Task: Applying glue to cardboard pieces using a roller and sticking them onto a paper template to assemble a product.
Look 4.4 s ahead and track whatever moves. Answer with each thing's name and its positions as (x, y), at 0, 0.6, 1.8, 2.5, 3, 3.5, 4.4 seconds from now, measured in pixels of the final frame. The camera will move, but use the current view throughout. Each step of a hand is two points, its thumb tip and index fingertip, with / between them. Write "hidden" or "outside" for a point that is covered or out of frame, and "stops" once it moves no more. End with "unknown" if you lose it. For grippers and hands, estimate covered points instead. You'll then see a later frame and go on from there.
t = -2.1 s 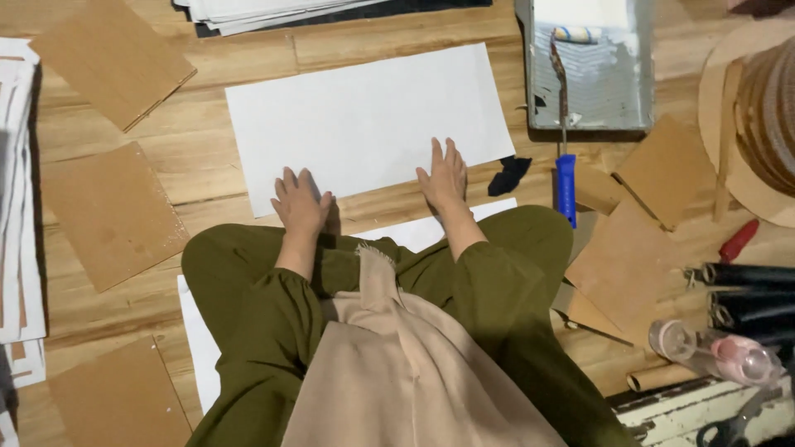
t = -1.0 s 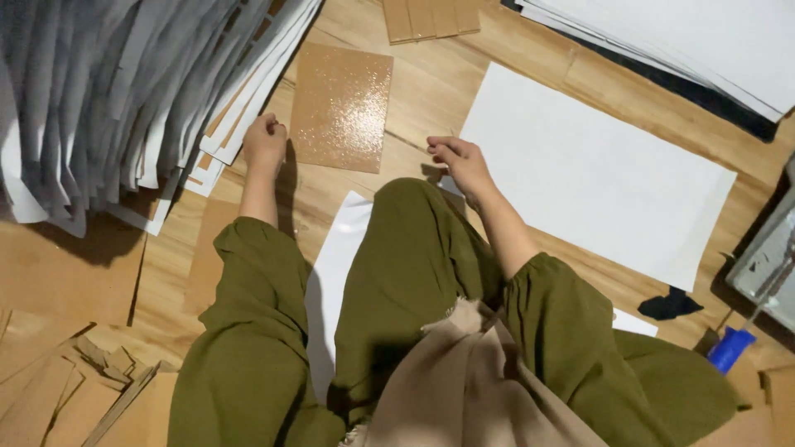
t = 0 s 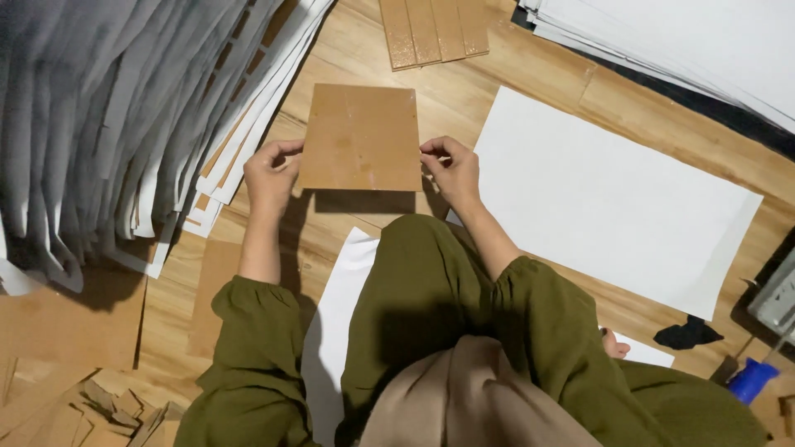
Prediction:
large brown cardboard panel: (361, 138) (512, 132) (535, 183) stops
left hand: (304, 161)/(301, 143) (459, 131)/(453, 131) (501, 161)/(501, 160) stops
right hand: (422, 158)/(423, 148) (587, 144)/(593, 144) (594, 194)/(597, 192) stops

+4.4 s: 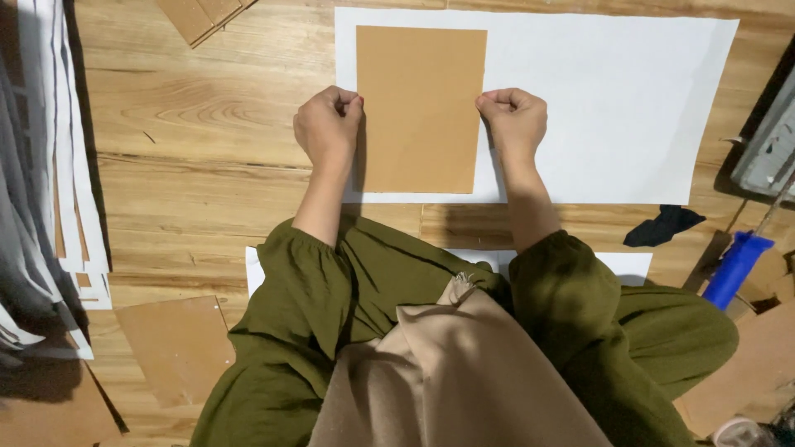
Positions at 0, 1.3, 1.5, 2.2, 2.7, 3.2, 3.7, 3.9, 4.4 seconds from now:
large brown cardboard panel: (419, 110) (420, 110) (420, 110) (420, 114) (407, 125) stops
left hand: (356, 105)/(356, 106) (359, 105)/(358, 108) (359, 105)/(358, 106) (373, 101)/(361, 72) (417, 122)/(404, 68) (409, 106)/(396, 55) (422, 123)/(404, 77) (414, 123)/(407, 80) (264, 37)/(201, 24)
right hand: (482, 104)/(485, 100) (485, 108)/(486, 103) (485, 107)/(488, 103) (485, 106)/(493, 87) (423, 119)/(446, 72) (431, 113)/(452, 63) (416, 130)/(424, 90) (414, 138)/(435, 95) (416, 144)/(438, 98)

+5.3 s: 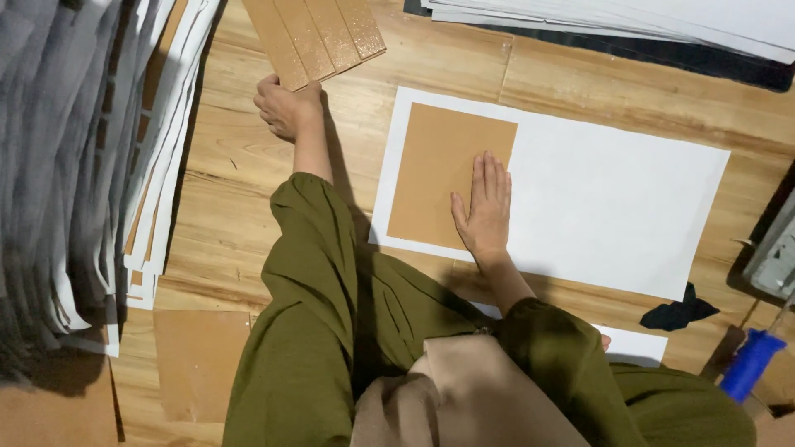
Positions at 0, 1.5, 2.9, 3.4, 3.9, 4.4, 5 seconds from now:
narrow brown cardboard strip: (276, 42) (276, 45) (521, 196) stops
left hand: (314, 85)/(277, 81) (268, 90)/(265, 83) (496, 223)/(501, 180) (489, 223)/(499, 175) stops
right hand: (455, 194)/(479, 159) (455, 194)/(476, 157) (523, 218)/(521, 217) stops

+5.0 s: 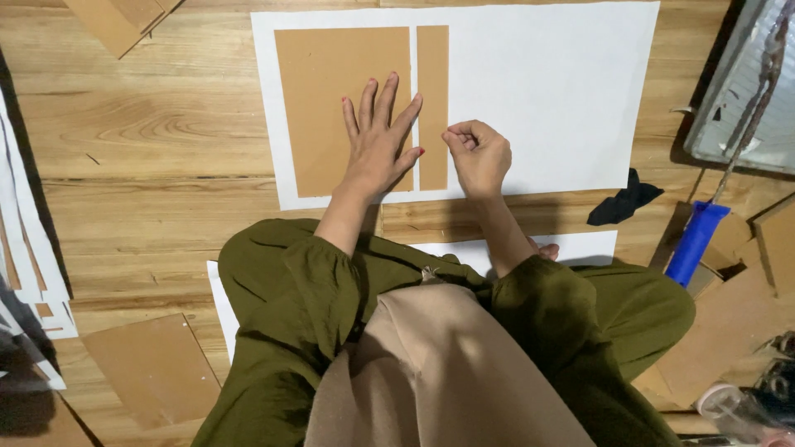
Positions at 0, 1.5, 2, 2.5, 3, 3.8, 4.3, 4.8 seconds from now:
narrow brown cardboard strip: (434, 108) (433, 124) stops
narrow brown cardboard strip: (137, 15) (137, 15) outside outside outside (504, 124) (520, 115) (509, 121)
left hand: (418, 150)/(417, 96) (410, 128)/(396, 87) (216, 21)/(171, 20) (217, 26)/(168, 32) (174, 25)/(163, 13) (453, 209)/(461, 193) (444, 206)/(405, 152) (444, 205)/(412, 151)
right hand: (449, 137)/(448, 139) (445, 145)/(447, 142) (464, 141)/(463, 144) (459, 143)/(460, 145) (467, 136)/(463, 134) (502, 156)/(499, 157) (513, 143)/(513, 145) (506, 147)/(506, 147)

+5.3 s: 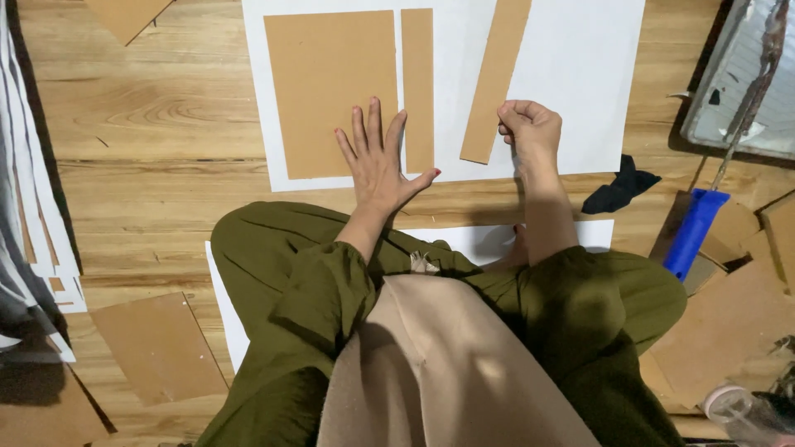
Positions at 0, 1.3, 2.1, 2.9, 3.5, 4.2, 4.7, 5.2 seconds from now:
narrow brown cardboard strip: (496, 76) (466, 88) (462, 89) (462, 89) (461, 88) (459, 87) (458, 88) (420, 83)
left hand: (437, 172)/(404, 115) (448, 131)/(444, 87) (446, 135)/(445, 90) (447, 135)/(446, 91) (446, 136)/(444, 90) (446, 135)/(444, 89) (444, 135)/(444, 90) (433, 138)/(434, 94)
right hand: (503, 108)/(501, 109) (481, 121)/(477, 123) (476, 124)/(478, 124) (477, 124)/(478, 124) (476, 124)/(477, 124) (475, 124)/(477, 122) (474, 123)/(475, 122) (466, 132)/(469, 119)

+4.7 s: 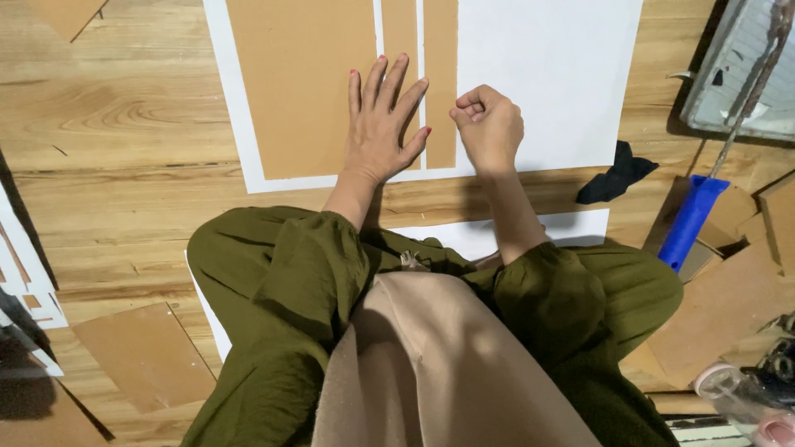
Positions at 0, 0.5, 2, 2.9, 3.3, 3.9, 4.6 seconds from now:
large brown cardboard panel: (143, 358) (143, 358) (143, 358) (143, 358) (107, 354) outside (534, 80)
narrow brown cardboard strip: (441, 77) (400, 72) stops
left hand: (428, 128)/(426, 79) (416, 131)/(416, 84) (380, 120)/(362, 64) (145, 358)/(114, 373) (85, 387)/(89, 390) outside (488, 163)/(500, 154)
right hand: (458, 114)/(460, 113) (450, 123)/(453, 110) (429, 136)/(408, 68) (395, 155)/(400, 102) (411, 160)/(424, 111) (362, 163)/(348, 142) (545, 107)/(550, 110)

